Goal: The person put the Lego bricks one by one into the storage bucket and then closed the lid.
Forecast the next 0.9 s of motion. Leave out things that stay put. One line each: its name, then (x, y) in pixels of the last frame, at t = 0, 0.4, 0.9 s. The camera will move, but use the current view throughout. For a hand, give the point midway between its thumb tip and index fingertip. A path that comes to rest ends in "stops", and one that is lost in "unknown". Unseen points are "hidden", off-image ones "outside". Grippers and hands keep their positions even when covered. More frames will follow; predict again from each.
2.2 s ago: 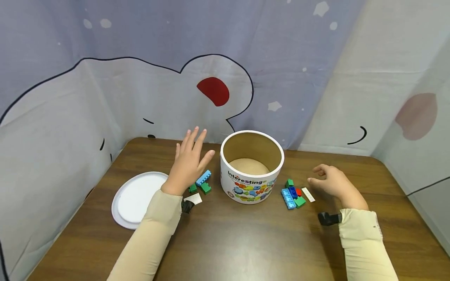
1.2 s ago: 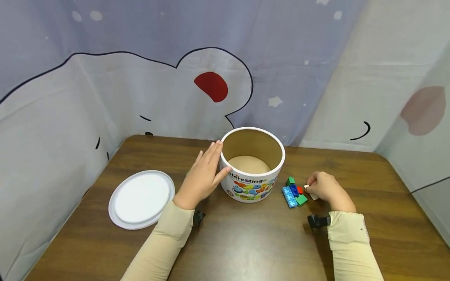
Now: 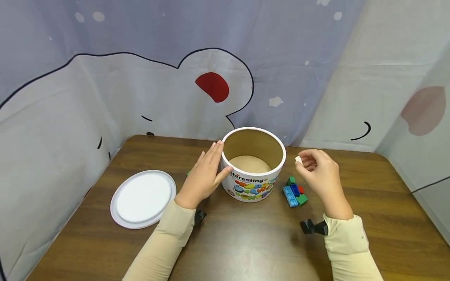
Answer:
narrow flat white brick: (299, 160) (288, 148) (264, 141)
right hand: (295, 159) (285, 148) (262, 140)

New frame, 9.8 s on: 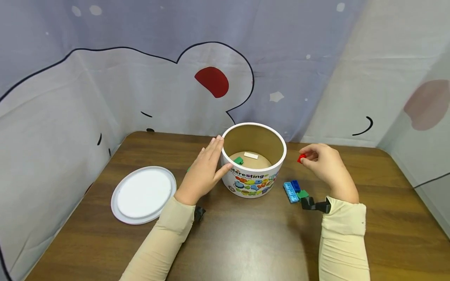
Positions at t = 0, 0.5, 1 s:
small red brick: (302, 158) (292, 143) (272, 144)
right hand: (296, 158) (289, 141) (272, 141)

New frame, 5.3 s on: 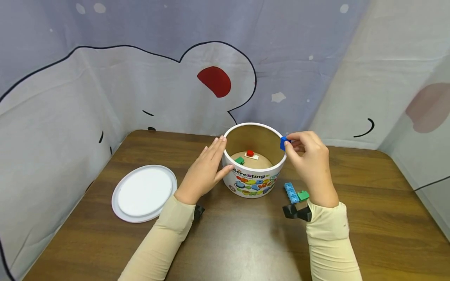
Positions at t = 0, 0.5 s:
dark blue brick: (284, 144) (259, 167)
right hand: (284, 142) (273, 141)

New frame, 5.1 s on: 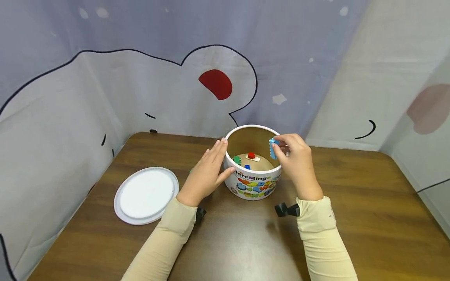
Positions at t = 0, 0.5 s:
long light blue brick: (273, 148) (252, 163)

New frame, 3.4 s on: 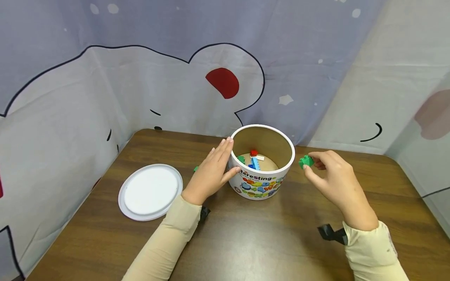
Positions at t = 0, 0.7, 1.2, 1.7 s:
green stepped brick: (306, 162) (274, 149) (247, 162) hidden
right hand: (303, 162) (272, 149) (260, 145) (271, 147)

